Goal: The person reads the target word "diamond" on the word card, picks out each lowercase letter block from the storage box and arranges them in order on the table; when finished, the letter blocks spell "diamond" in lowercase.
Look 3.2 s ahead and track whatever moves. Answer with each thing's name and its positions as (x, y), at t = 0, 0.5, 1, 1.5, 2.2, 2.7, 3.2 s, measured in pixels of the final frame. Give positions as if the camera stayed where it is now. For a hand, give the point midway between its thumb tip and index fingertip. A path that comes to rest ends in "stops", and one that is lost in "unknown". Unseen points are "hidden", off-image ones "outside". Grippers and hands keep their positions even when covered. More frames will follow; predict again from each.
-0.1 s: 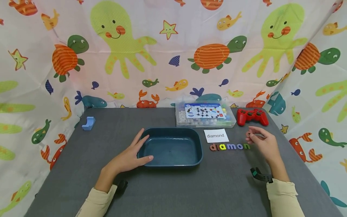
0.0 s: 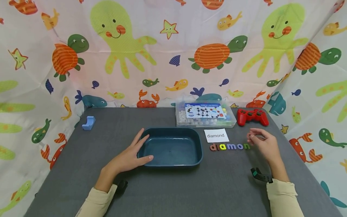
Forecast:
reddish-brown lowercase letter d block: (249, 136) (254, 141) (253, 146) stops
right hand: (250, 131) (255, 137) (254, 145) (253, 146) (251, 146) (251, 146) (247, 147)

